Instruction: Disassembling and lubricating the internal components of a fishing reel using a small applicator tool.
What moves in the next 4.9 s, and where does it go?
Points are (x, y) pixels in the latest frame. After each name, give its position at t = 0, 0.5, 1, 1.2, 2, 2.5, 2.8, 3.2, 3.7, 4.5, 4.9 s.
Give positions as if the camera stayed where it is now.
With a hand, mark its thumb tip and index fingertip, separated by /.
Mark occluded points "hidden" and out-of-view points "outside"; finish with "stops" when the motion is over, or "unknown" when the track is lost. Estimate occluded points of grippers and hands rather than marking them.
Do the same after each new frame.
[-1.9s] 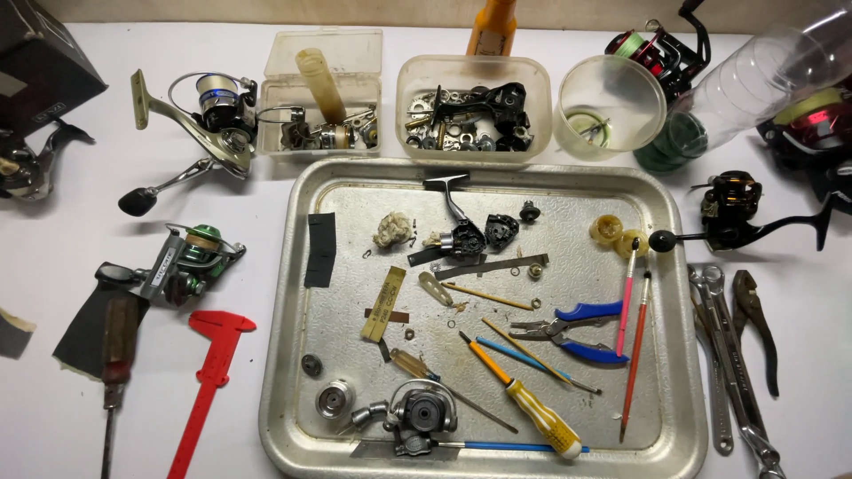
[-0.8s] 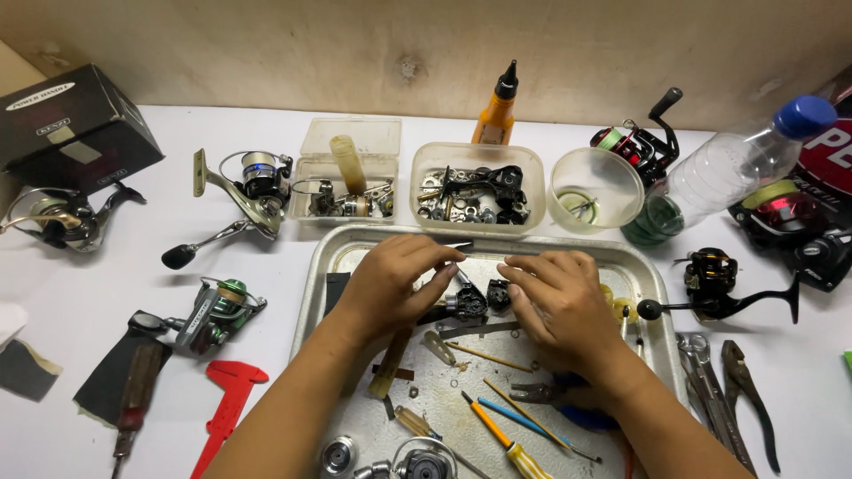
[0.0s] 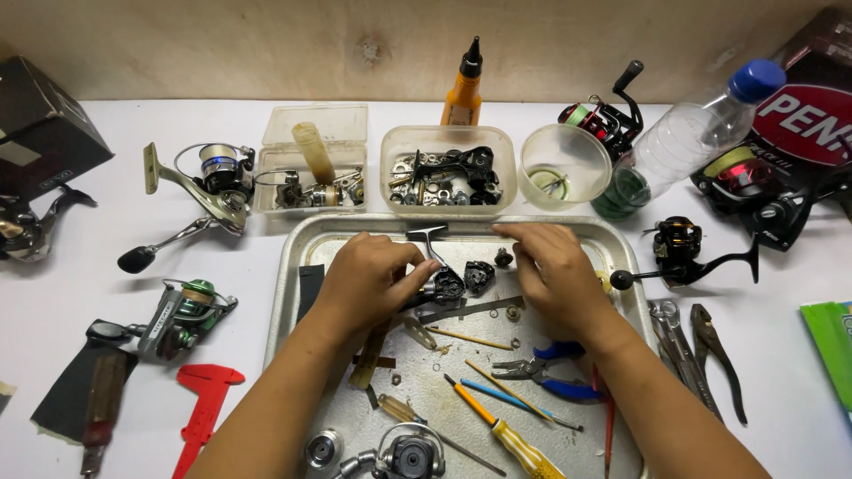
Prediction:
left hand: (431, 261)/(426, 263) (439, 263)/(448, 244) (440, 232)/(448, 217) (435, 238)/(444, 227) (439, 248)/(445, 239) (425, 232)/(435, 223) (406, 221)/(419, 211) (391, 206)/(406, 195) (417, 225)/(427, 213) (475, 275)/(476, 252) (476, 269)/(472, 266)
right hand: (511, 246)/(494, 233) (498, 256)/(486, 246) (492, 285)/(479, 263) (493, 287)/(478, 268) (490, 287)/(489, 276) (521, 239)/(518, 232) (511, 260)/(508, 248) (514, 262)/(515, 253) (489, 269)/(488, 257) (488, 267)/(490, 259) (484, 271)/(485, 266)

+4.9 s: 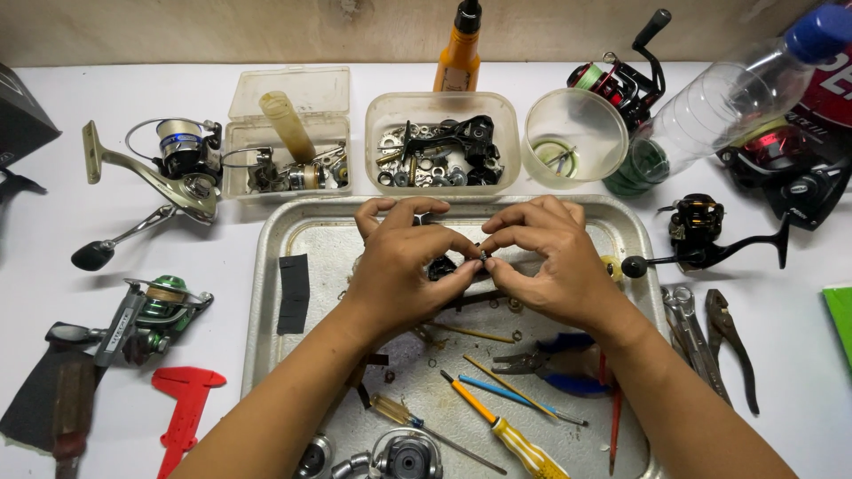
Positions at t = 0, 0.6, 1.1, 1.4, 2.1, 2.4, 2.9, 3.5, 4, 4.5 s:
small gray metal gear: (482, 254) (489, 243) (490, 242) (481, 252) (452, 236) (454, 237) (451, 235) (462, 240) stops
thin wooden applicator stick: (509, 387) (509, 387) (509, 387) (509, 387) (504, 383) (503, 381) (600, 227) (542, 225) (568, 227) (557, 254)
left hand: (475, 261)/(470, 260) (465, 248)/(469, 227) (473, 260)/(484, 233) (473, 254)/(480, 247) (455, 250)/(450, 231) (457, 251)/(451, 234) (456, 252)/(454, 227) (466, 260)/(467, 229) stops
right hand: (484, 263)/(485, 257) (494, 249)/(491, 240) (502, 243)/(484, 239) (488, 255)/(476, 252) (533, 394)/(543, 393) (541, 403)/(534, 392) (534, 270)/(542, 257) (488, 239)/(499, 232) (503, 237)/(518, 233) (488, 254)/(510, 250)

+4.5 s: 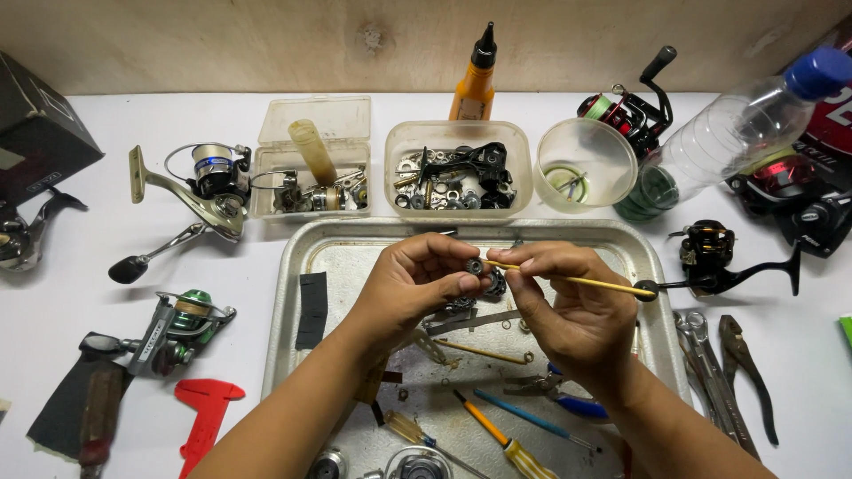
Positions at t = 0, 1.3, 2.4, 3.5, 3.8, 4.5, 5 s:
thin wooden applicator stick: (570, 278) (561, 286) (555, 289) (558, 297) (557, 296) (557, 289) (561, 289)
right hand: (503, 277)/(524, 273) (495, 274)/(512, 282) (494, 274)/(511, 284) (489, 285)/(509, 290) (490, 286)/(510, 289) (496, 279)/(516, 281) (499, 278)/(515, 281)

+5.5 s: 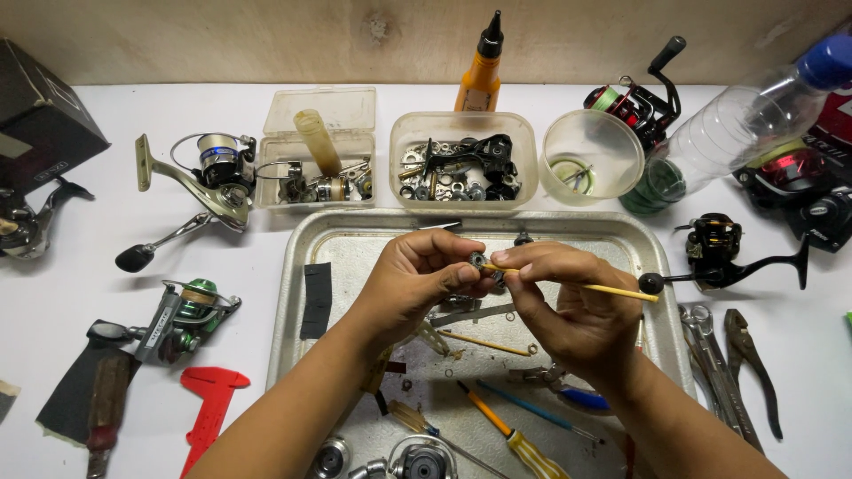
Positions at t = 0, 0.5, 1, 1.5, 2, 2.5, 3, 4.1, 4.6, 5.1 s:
thin wooden applicator stick: (571, 282) (571, 277) (573, 275) (573, 269) (571, 276) (578, 264) (572, 259) (570, 256) (570, 254) (571, 263)
left hand: (474, 272)/(479, 248) (473, 271)/(479, 248) (474, 271)/(478, 246) (479, 274)/(477, 245) (483, 275)/(479, 246) (482, 272)/(482, 244) (480, 273)/(484, 248) (484, 283)/(482, 250) stops
right hand: (501, 273)/(521, 277) (506, 272)/(524, 276) (505, 273)/(524, 275) (504, 272)/(526, 270) (501, 274)/(523, 271) (514, 265)/(537, 260) (516, 267)/(537, 259) (520, 265)/(543, 254) (519, 265)/(540, 255) (520, 270)/(543, 263)

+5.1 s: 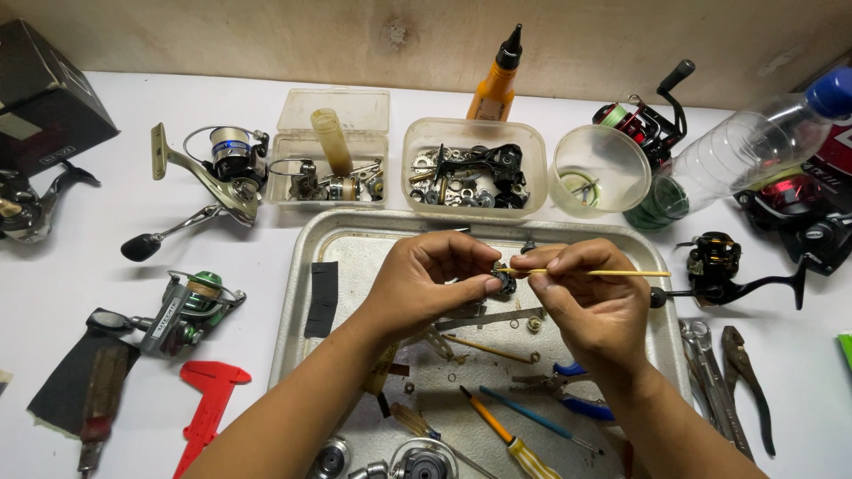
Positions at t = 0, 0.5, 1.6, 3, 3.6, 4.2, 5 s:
right hand: (532, 277)/(556, 272) (530, 276)/(553, 270) (534, 283)/(559, 280) stops

